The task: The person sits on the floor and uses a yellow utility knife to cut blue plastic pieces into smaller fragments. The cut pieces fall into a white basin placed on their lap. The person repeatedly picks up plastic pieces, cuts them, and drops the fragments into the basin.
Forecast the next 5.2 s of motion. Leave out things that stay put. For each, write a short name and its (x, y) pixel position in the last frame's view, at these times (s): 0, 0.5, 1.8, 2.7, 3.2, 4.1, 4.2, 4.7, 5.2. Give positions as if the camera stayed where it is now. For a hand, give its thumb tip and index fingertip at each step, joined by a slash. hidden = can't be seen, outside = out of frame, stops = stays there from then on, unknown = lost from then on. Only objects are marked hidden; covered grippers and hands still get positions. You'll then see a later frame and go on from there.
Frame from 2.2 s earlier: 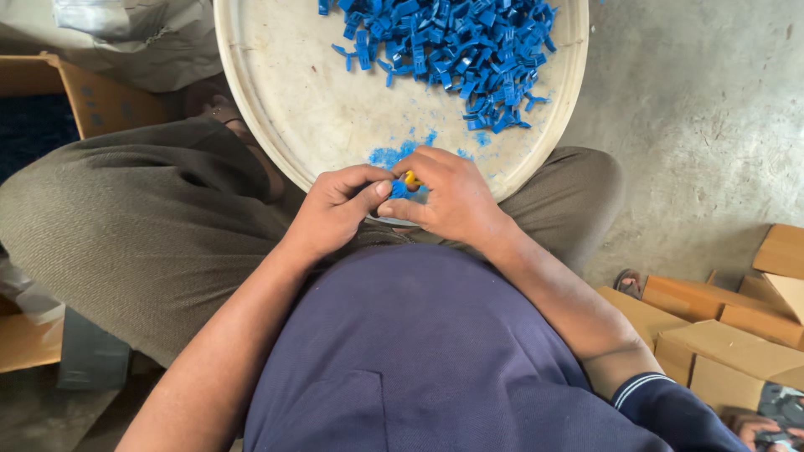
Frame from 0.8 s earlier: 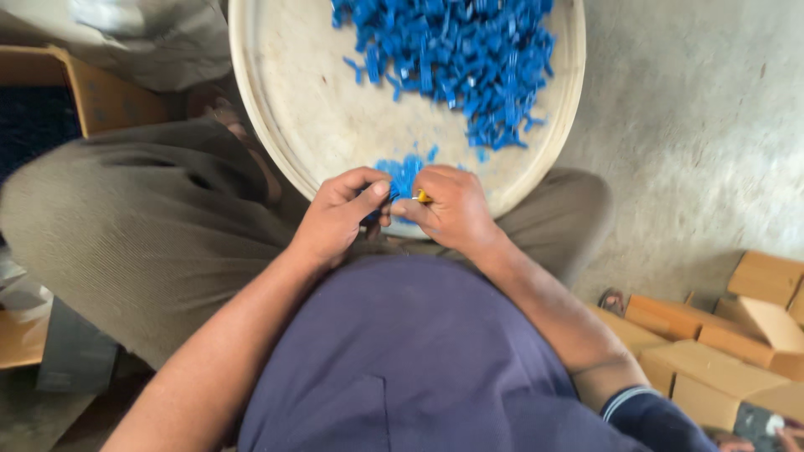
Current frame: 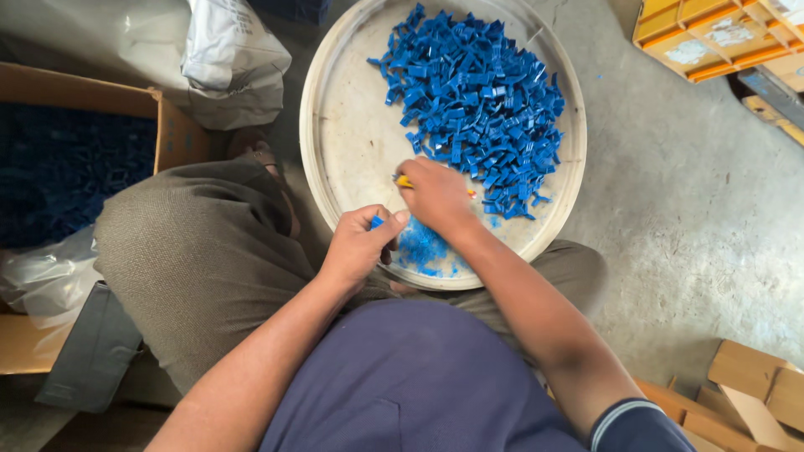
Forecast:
yellow utility knife: (407, 182) (428, 264) (438, 252) (439, 243) (445, 243) (440, 251) stops
blue plastic clip: (397, 176) (415, 224) (432, 254) (419, 231) (435, 249) (435, 254) (435, 254) (435, 255) (430, 247)
left hand: (401, 215)/(391, 239) (409, 222)/(417, 228) (422, 253)/(423, 266) (415, 236)/(419, 229) (421, 249)/(424, 256) (421, 250)/(426, 257) (422, 250)/(427, 257) (422, 250)/(427, 259) (417, 242)/(423, 250)
right hand: (398, 183)/(401, 175) (427, 256)/(413, 241) (411, 269)/(439, 256) (419, 252)/(423, 256) (417, 263)/(441, 244) (412, 268)/(440, 257) (412, 269)/(439, 257) (412, 271)/(442, 260) (416, 257)/(439, 254)

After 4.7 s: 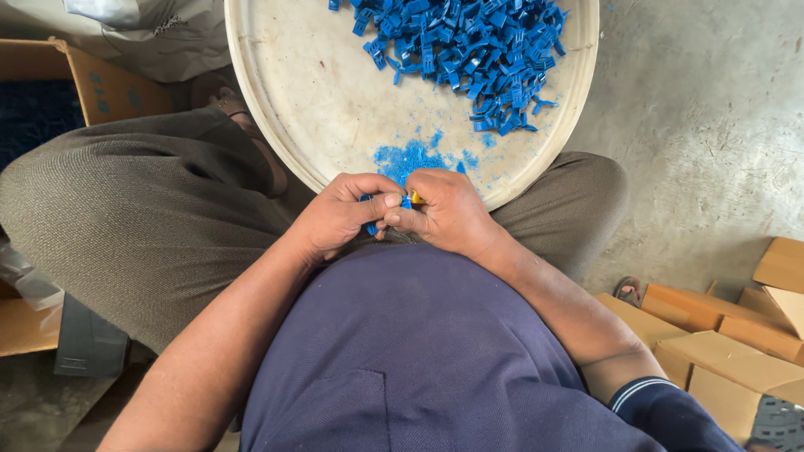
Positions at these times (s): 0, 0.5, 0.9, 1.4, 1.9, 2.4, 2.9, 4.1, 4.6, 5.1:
yellow utility knife: (416, 197) (420, 197) (436, 178) (411, 184) (416, 204) (458, 178) (455, 180) (461, 174) (462, 176) (431, 196)
blue plastic clip: (406, 202) (400, 193) (396, 188) (399, 187) (396, 186) (400, 183) (399, 184) (398, 177) (400, 180) (390, 180)
left hand: (396, 197)/(405, 205) (390, 188)/(399, 195) (380, 179)/(393, 178) (389, 185)/(394, 175) (389, 181)/(392, 172) (389, 182)/(390, 172) (391, 184)/(392, 174) (388, 182)/(389, 169) (392, 184)/(393, 171) (383, 175)/(390, 168)
right hand: (386, 222)/(423, 204) (388, 206)/(417, 198) (405, 185)/(407, 180) (379, 210)/(418, 191) (380, 217)/(419, 208) (391, 206)/(418, 182) (395, 206)/(421, 191) (394, 203)/(419, 175) (395, 203)/(421, 187) (395, 205)/(411, 176)

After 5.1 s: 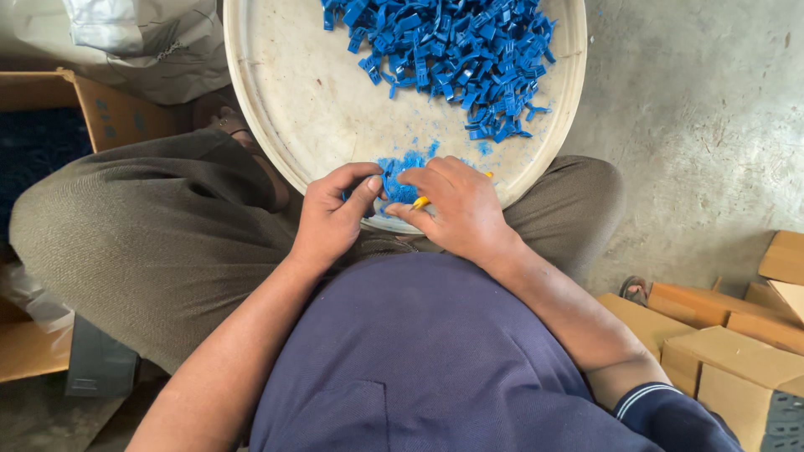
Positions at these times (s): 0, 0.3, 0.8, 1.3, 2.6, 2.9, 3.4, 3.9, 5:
yellow utility knife: (425, 201) (429, 190) (415, 196) (418, 208) (429, 174) (430, 184) (412, 198) (413, 202) (411, 191)
blue plastic clip: (384, 187) (392, 186) (402, 205) (404, 208) (392, 181) (392, 187) (403, 206) (402, 205) (391, 196)
left hand: (377, 183)/(384, 175) (387, 193)/(396, 181) (395, 205)/(403, 210) (394, 207)/(402, 215) (388, 191)/(390, 182) (389, 194)/(396, 193) (392, 208)/(399, 209) (391, 203)/(399, 209) (380, 185)/(391, 188)
right hand: (390, 211)/(405, 182) (403, 189)/(408, 182) (384, 231)/(416, 200) (388, 226)/(423, 212) (400, 183)/(403, 178) (400, 188)/(399, 176) (382, 227)/(418, 203) (382, 223)/(423, 206) (381, 214)/(402, 191)

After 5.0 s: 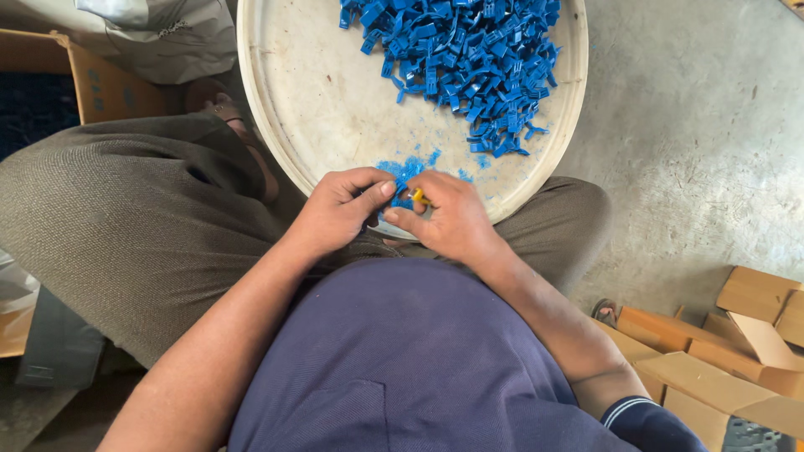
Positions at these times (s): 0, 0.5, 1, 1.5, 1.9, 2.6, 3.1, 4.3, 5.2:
yellow utility knife: (420, 196) (419, 205) (420, 206) (422, 209) (424, 209) (429, 186) (414, 195) (459, 191) (452, 196)
blue plastic clip: (400, 200) (406, 212) (410, 212) (411, 212) (410, 209) (398, 188) (402, 194) (402, 189) (396, 184)
left hand: (390, 188)/(399, 191) (396, 210)/(397, 217) (399, 213)/(405, 220) (399, 211)/(404, 219) (399, 206)/(403, 216) (387, 186)/(396, 180) (393, 191)/(395, 184) (395, 186)/(394, 181) (387, 184)/(391, 176)
right hand: (388, 216)/(410, 196) (389, 227)/(427, 207) (387, 232)/(424, 212) (389, 231)/(430, 217) (391, 225)/(426, 211) (396, 214)/(413, 182) (383, 216)/(421, 201) (392, 211)/(423, 196) (394, 208)/(410, 192)

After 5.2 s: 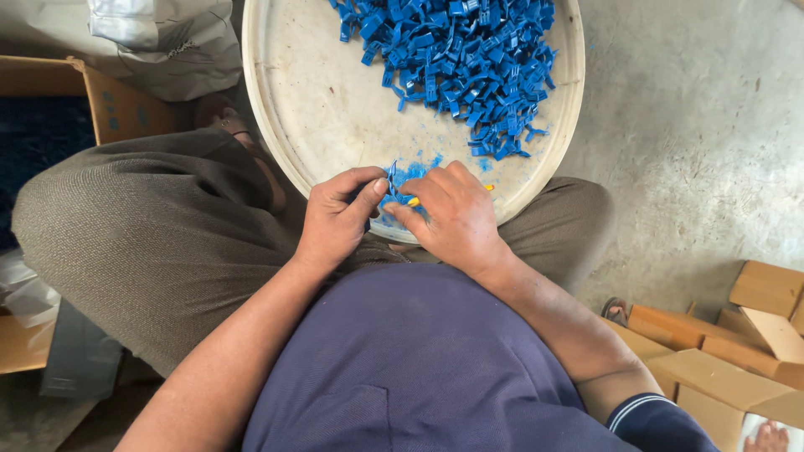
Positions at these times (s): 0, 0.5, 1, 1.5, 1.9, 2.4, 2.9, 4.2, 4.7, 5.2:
yellow utility knife: (447, 196) (424, 181) (415, 142) (412, 144) (399, 203) (419, 201) (415, 214) (438, 187) (427, 203) (416, 210)
blue plastic clip: (392, 186) (359, 199) hidden hidden hidden hidden hidden hidden hidden hidden
blue plastic clip: (403, 98) (403, 98) (395, 124) (395, 136) (371, 171) (409, 207) (410, 222) (399, 188) (401, 192) (422, 217)
left hand: (383, 186)/(387, 179) (337, 162)/(360, 156) (362, 170)/(364, 179) (360, 167)/(368, 174) (372, 176)/(384, 177) (392, 210)/(400, 217) (395, 219)/(399, 232) (393, 205)/(392, 186) (387, 196)/(395, 197) (396, 217)/(401, 226)
right hand: (391, 210)/(406, 194) (404, 192)/(402, 163) (394, 143)/(407, 129) (403, 149)/(405, 135) (402, 197)/(384, 179) (391, 236)/(401, 198) (387, 243)/(423, 222) (411, 186)/(417, 193) (399, 227)/(413, 205) (387, 241)/(426, 213)

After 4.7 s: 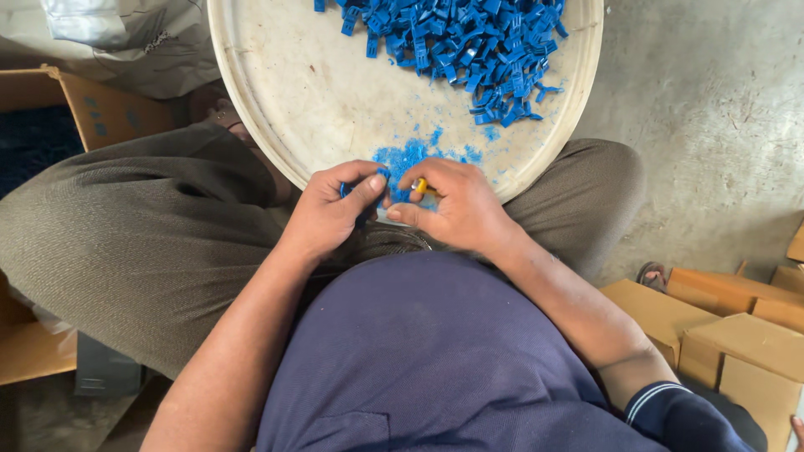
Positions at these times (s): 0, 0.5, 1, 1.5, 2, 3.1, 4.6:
yellow utility knife: (421, 186) (411, 195) (414, 203) (416, 198) (417, 197) (409, 186) (458, 175)
blue plastic clip: (383, 180) (409, 205) (401, 200) (404, 204) (402, 199) (397, 189) (393, 181)
left hand: (380, 181)/(389, 181) (392, 203)/(398, 212) (391, 198)/(396, 206) (395, 199)/(400, 209) (390, 196)/(398, 202) (386, 187)/(389, 176) (387, 186)/(387, 173)
right hand: (392, 214)/(407, 189) (382, 230)/(422, 196) (383, 219)/(420, 202) (382, 223)/(423, 203) (386, 218)/(419, 202) (378, 215)/(413, 189) (394, 207)/(418, 184)

